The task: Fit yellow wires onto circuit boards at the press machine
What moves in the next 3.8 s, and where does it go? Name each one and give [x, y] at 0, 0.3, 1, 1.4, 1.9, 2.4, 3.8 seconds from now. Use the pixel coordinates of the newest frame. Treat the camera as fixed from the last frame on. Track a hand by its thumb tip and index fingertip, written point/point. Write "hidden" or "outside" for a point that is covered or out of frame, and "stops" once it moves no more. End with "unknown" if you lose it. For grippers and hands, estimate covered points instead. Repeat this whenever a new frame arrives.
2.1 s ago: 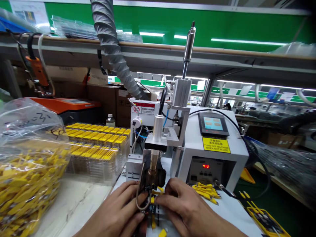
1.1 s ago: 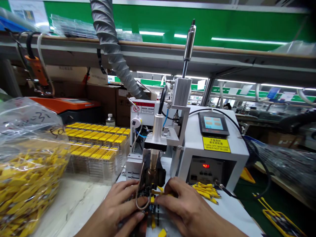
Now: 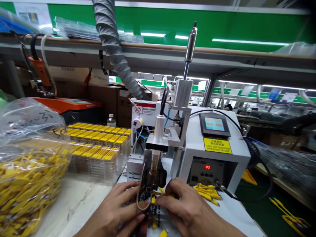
small dark circuit board: [149, 204] [149, 205] [147, 206] [148, 206] [147, 205] [148, 205] [145, 218]
flat yellow wire: [154, 200] [154, 200] [154, 201] [154, 200] [154, 201] [154, 200] [155, 211]
left hand: [139, 209]/[156, 203] [138, 210]/[157, 203] [138, 212]/[148, 193] [137, 213]/[149, 193] [137, 214]/[147, 190] [137, 212]/[147, 191] [142, 228]/[147, 186]
right hand: [167, 206]/[152, 203] [167, 205]/[153, 204] [169, 203]/[155, 205] [169, 204]/[157, 208] [167, 204]/[155, 206] [167, 204]/[154, 204] [166, 217]/[158, 220]

